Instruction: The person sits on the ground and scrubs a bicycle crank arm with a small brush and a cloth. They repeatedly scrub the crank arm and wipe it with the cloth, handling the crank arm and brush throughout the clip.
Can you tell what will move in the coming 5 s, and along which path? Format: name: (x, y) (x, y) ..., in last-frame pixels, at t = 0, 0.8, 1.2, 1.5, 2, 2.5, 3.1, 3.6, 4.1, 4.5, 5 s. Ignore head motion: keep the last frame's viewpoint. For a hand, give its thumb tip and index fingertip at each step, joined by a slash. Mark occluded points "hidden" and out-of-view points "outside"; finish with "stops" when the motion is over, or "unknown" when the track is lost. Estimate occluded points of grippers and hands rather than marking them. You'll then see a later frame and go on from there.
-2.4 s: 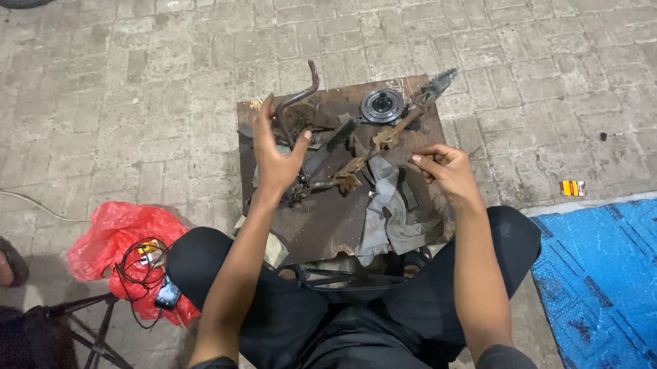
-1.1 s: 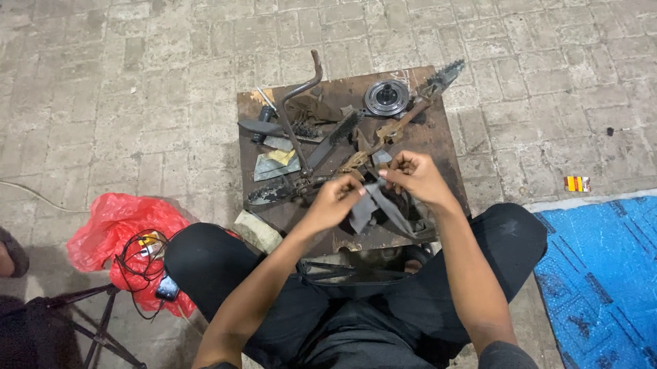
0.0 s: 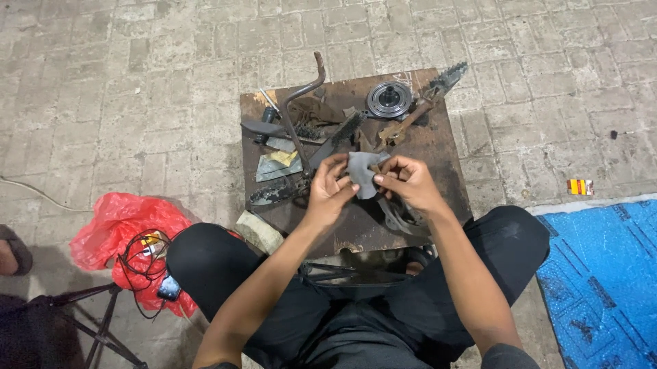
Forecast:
grey cloth: (376, 190) (378, 201) (380, 202) (377, 200) (376, 199) (377, 204) (377, 211) stops
left hand: (360, 187)/(345, 154) (361, 186)/(359, 162) (359, 186)/(366, 161) (353, 183)/(358, 161) (359, 192)/(359, 168) (362, 195)/(372, 168) (365, 194)/(364, 176) (363, 179)/(369, 168) (367, 186)/(365, 176) (361, 178)/(362, 166) (371, 191)/(374, 170)
right hand: (375, 179)/(382, 176) (367, 192)/(372, 180) (370, 187)/(374, 174) (371, 184)/(374, 180) (370, 191)/(370, 186) (371, 197)/(371, 193) (376, 197)/(376, 190) (370, 188)/(373, 182) (370, 191)/(373, 180) (385, 177)/(383, 169) (379, 180)/(379, 184)

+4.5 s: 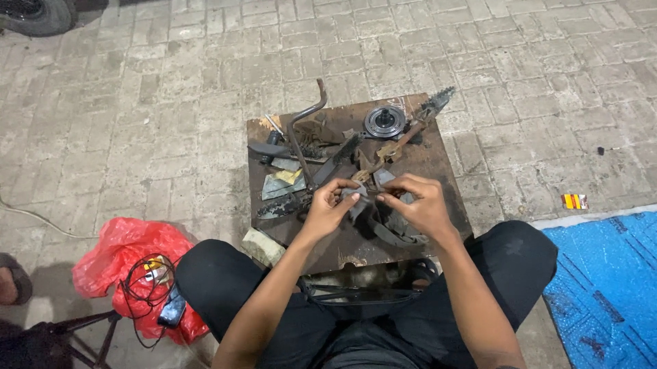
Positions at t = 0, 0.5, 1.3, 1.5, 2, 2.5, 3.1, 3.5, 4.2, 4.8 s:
rusty metal crank arm assembly with pedals: (366, 173) (366, 173) (366, 173) (366, 173) (366, 173) (372, 177) (405, 169) (402, 174) stops
grey cloth: (378, 215) (379, 218) (385, 216) (388, 220) (405, 219) stops
small brown scrubbing piece: hidden hidden (389, 188) (393, 187) (384, 179) (387, 168) (417, 168) (429, 164) stops
left hand: (360, 195)/(360, 184) (369, 207)/(372, 187) (368, 198)/(363, 195) (362, 190)/(360, 187) (299, 112)/(274, 97) (346, 142)/(343, 136) (389, 179)/(395, 176) (404, 184)/(408, 184) stops
right hand: (382, 193)/(380, 186) (377, 196)/(377, 199) (393, 189)/(395, 186) (398, 186)/(393, 185) (388, 184)/(385, 177) (388, 172)/(390, 164) (421, 167)/(414, 166) (429, 167)/(427, 165) stops

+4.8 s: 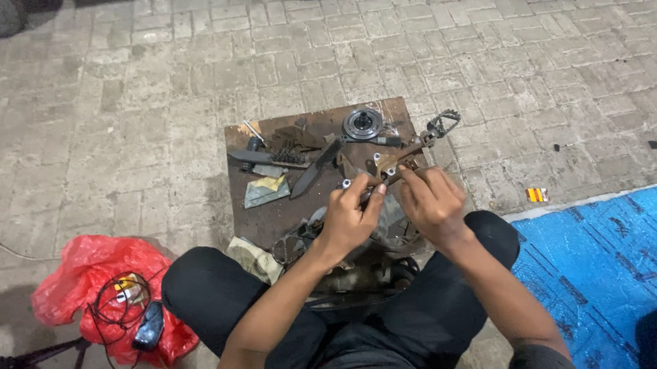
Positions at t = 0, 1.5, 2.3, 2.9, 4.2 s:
small brown scrubbing piece: (403, 168) (413, 176) (413, 177) (411, 180) (408, 182)
left hand: (383, 190)/(385, 192) (385, 200)/(388, 197) (391, 201)/(390, 201) (390, 200)/(391, 199) (382, 204)/(383, 202)
right hand: (410, 174)/(404, 174) (415, 171)/(423, 178) (418, 171)/(419, 182) (419, 175)/(416, 184) (412, 175)/(412, 182)

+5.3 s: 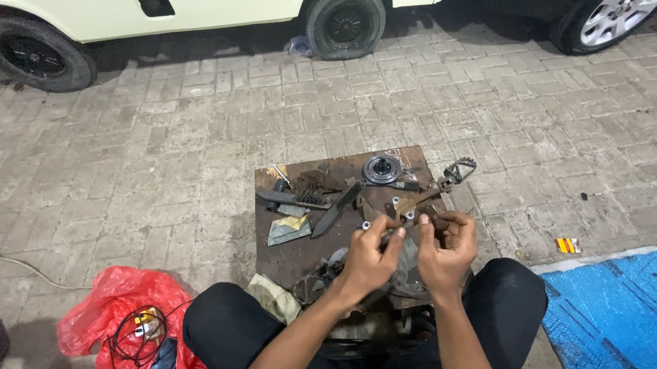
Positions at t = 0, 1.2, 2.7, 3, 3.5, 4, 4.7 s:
left hand: (404, 235)/(406, 234) (395, 225)/(400, 228) (395, 229)/(403, 229) (395, 228)/(404, 230) (399, 228)/(401, 230) (397, 229)/(400, 231) (399, 235)/(400, 232)
right hand: (426, 215)/(440, 216) (421, 215)/(423, 223) (417, 211)/(427, 212) (417, 217)/(426, 221) (421, 218)/(428, 228) stops

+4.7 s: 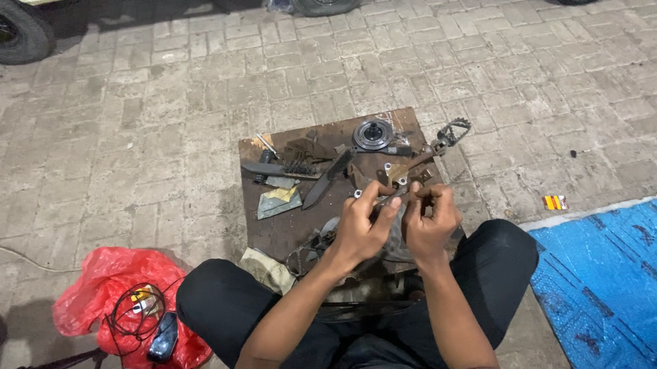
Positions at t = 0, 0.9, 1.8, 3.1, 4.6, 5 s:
rusty metal crank arm assembly with pedals: (387, 192) (387, 187) (370, 191) (348, 205) stops
small brown scrubbing piece: (416, 187) (418, 180) (386, 184) (346, 205) (360, 195) (354, 200)
left hand: (394, 202)/(395, 199) (388, 193)/(392, 195) (357, 186)/(372, 185) (328, 206)/(357, 197) (342, 201)/(362, 197) (340, 200)/(362, 196)
right hand: (423, 182)/(421, 196) (419, 185)/(423, 180) (385, 188)/(390, 184) (345, 207)/(345, 206) (360, 196)/(359, 196) (355, 205)/(355, 204)

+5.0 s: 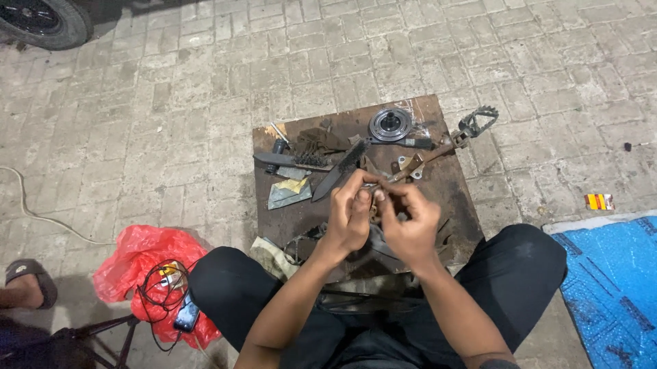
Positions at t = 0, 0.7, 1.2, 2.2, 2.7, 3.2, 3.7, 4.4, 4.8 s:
small brown scrubbing piece: (380, 187) (388, 179) (386, 184) (390, 185) (389, 185) (387, 184) (388, 186) (396, 185) (382, 195)
left hand: (363, 186)/(388, 183) (360, 197)/(386, 174) (362, 205)/(389, 167) (367, 207)/(396, 176) (365, 204)/(394, 174) (365, 206)/(393, 172) (365, 199)/(394, 168) (361, 193)/(393, 167) (367, 195)/(393, 169)
right hand: (380, 192)/(380, 191) (390, 180)/(389, 177) (381, 193)/(380, 190) (390, 190)/(390, 190) (389, 186)/(388, 186) (388, 186)/(386, 189) (389, 189)/(387, 188) (396, 185)/(396, 185) (382, 193)/(381, 196)

